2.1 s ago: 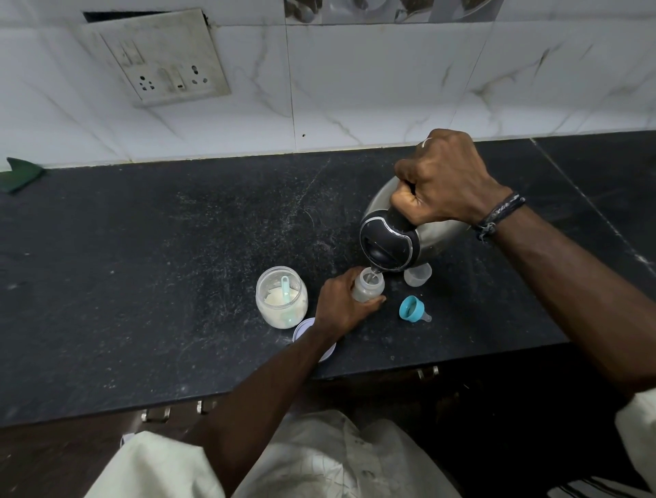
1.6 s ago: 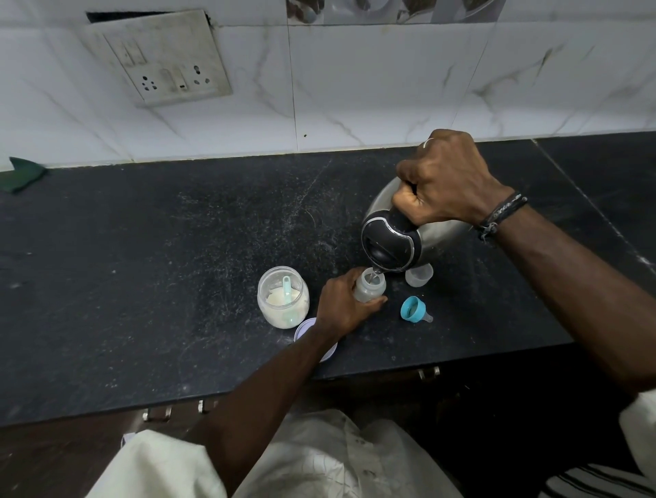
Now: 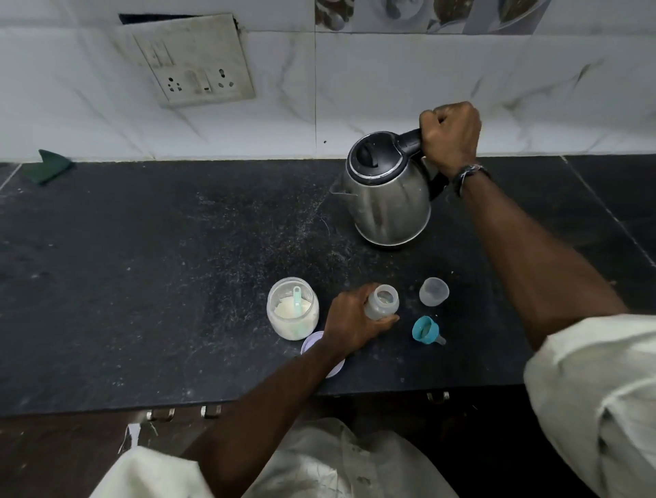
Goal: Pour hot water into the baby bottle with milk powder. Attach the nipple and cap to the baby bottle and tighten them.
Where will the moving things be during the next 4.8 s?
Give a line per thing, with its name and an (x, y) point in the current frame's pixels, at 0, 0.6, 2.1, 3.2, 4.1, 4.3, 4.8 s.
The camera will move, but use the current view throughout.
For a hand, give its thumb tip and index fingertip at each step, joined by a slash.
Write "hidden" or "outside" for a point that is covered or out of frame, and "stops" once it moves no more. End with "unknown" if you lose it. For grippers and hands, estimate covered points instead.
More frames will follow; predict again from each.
stainless steel electric kettle: (390, 192) (332, 164) (327, 170) stops
bottle nipple with blue ring: (426, 331) (426, 331) (426, 331) (405, 290) (381, 292) (375, 299) (379, 293)
right hand: (427, 120)/(441, 139) (385, 119)/(384, 137) (419, 269)/(419, 263) (394, 306)/(403, 274) (370, 299)/(386, 281) (362, 273)/(399, 285) (373, 300)/(385, 278)

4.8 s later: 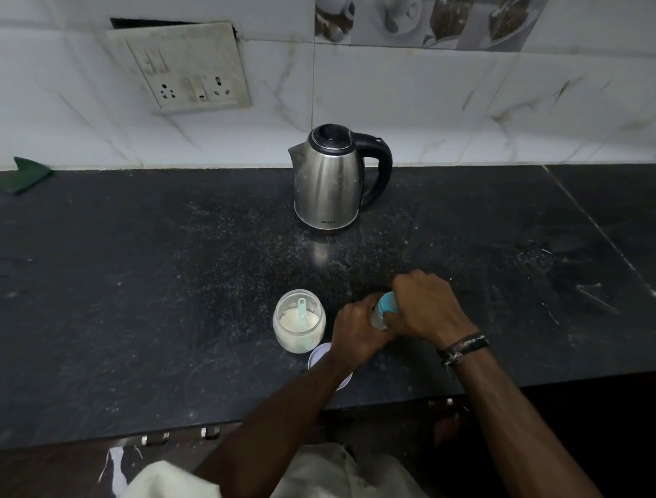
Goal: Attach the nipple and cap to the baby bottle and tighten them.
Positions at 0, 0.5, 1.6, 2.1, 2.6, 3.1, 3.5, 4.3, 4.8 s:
clear plastic bottle cap: hidden hidden hidden (435, 299) (441, 278) (407, 288) (396, 298) stops
left hand: (400, 323)/(383, 294) (404, 323)/(386, 297) (405, 323)/(385, 295) (404, 326)/(386, 293) (404, 326)/(385, 294) (405, 324)/(385, 296) (404, 323)/(382, 299) (405, 321)/(383, 304) (396, 346)/(371, 269)
right hand: (382, 311)/(393, 287) (376, 288)/(409, 288) (384, 303)/(408, 315) (420, 314)/(444, 288) (423, 284)/(441, 249) (399, 306)/(395, 267) (396, 317)/(385, 279) (391, 317)/(386, 292) (381, 331)/(383, 297)

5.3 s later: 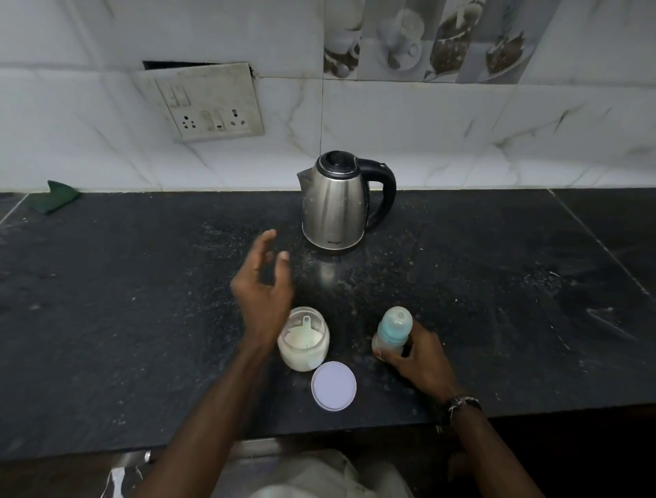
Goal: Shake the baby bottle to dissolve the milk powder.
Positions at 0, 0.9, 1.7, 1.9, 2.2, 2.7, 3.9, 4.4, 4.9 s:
clear baby bottle: (387, 344) (390, 307) (390, 316) (390, 319) (383, 307) (388, 317) (388, 302) stops
bottle nipple with blue ring: (395, 329) (396, 275) (389, 282) (387, 285) (395, 270) (387, 281) (401, 265) (405, 257) (401, 259)
clear plastic bottle cap: (397, 321) (399, 259) (388, 266) (385, 268) (400, 256) (387, 265) (406, 250) (412, 242) (405, 244)
left hand: (281, 257)/(269, 231) (248, 328)/(240, 315) stops
right hand: (377, 352)/(388, 319) (370, 303)/(385, 278) (367, 300)/(383, 285) (367, 299)/(385, 288) (367, 301)/(386, 288) (367, 304)/(384, 290) (375, 294)/(390, 277) (380, 287)/(387, 272) (382, 281)/(388, 271)

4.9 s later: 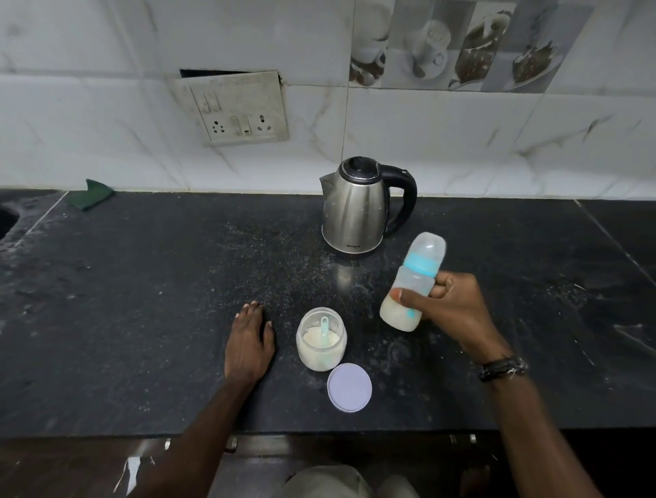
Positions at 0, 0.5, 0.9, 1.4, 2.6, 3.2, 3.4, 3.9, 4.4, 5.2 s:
clear baby bottle: (407, 301) (411, 292) (410, 302) (411, 289) (413, 306) (412, 301) (409, 298) (415, 305) (411, 311) (415, 280)
bottle nipple with blue ring: (421, 264) (431, 258) (415, 264) (432, 256) (414, 273) (420, 266) (424, 263) (422, 269) (413, 277) (439, 251)
clear plastic bottle cap: (426, 249) (439, 242) (418, 250) (440, 244) (415, 257) (424, 251) (430, 249) (424, 255) (414, 262) (450, 240)
right hand: (402, 285)/(408, 276) (407, 282)/(413, 270) (400, 280)/(410, 270) (406, 282)/(416, 272) (400, 275)/(414, 274) (398, 282)/(414, 277) (396, 290)/(412, 282) (399, 287)/(413, 283) (394, 295)/(410, 285) (410, 267)/(413, 270)

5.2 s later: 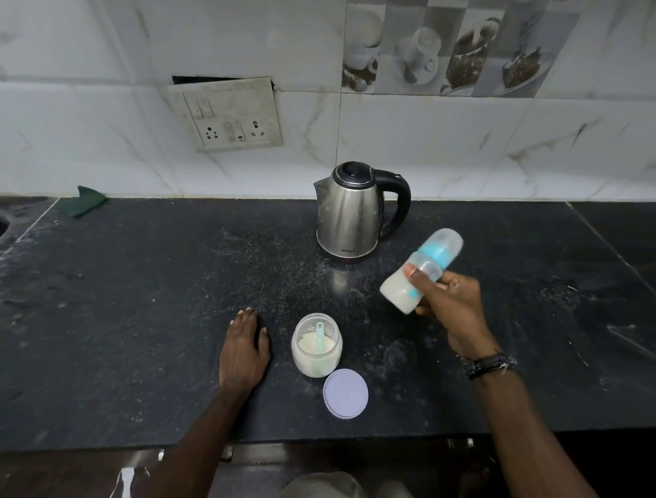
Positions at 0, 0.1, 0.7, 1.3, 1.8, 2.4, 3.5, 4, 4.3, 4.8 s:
clear baby bottle: (410, 284) (399, 298) (412, 286) (401, 303) (406, 302) (403, 297) (411, 295) (407, 298) (411, 293) (410, 303)
bottle nipple with blue ring: (434, 255) (416, 262) (436, 257) (415, 269) (423, 273) (427, 267) (425, 259) (424, 265) (432, 267) (418, 271)
clear plastic bottle cap: (444, 244) (422, 251) (446, 245) (421, 255) (431, 260) (436, 256) (431, 247) (431, 250) (442, 254) (422, 256)
right hand: (404, 272)/(408, 274) (397, 278)/(401, 279) (404, 282)/(414, 272) (389, 297)/(404, 284) (392, 297)/(410, 287) (398, 291)/(408, 287) (407, 276)/(413, 281) (402, 292)/(410, 280) (402, 289)/(414, 279) (394, 291)/(407, 279)

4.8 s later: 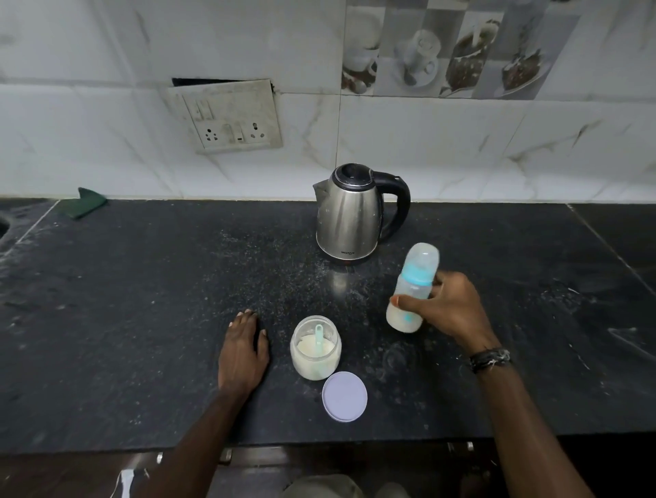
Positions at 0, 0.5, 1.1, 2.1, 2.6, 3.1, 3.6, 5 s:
clear baby bottle: (409, 306) (400, 312) (407, 300) (402, 307) (412, 292) (426, 285) (405, 314) (397, 316)
bottle nipple with blue ring: (417, 274) (408, 276) (423, 268) (413, 271) (435, 263) (453, 260) (415, 279) (403, 280)
clear plastic bottle cap: (421, 259) (411, 262) (430, 255) (416, 259) (444, 252) (465, 252) (419, 265) (406, 267)
right hand: (393, 294)/(406, 281) (386, 300)/(399, 291) (395, 284)/(408, 285) (394, 290)/(402, 292) (408, 281)/(413, 283) (421, 272)/(429, 282) (394, 304)/(402, 287) (385, 305)/(394, 296)

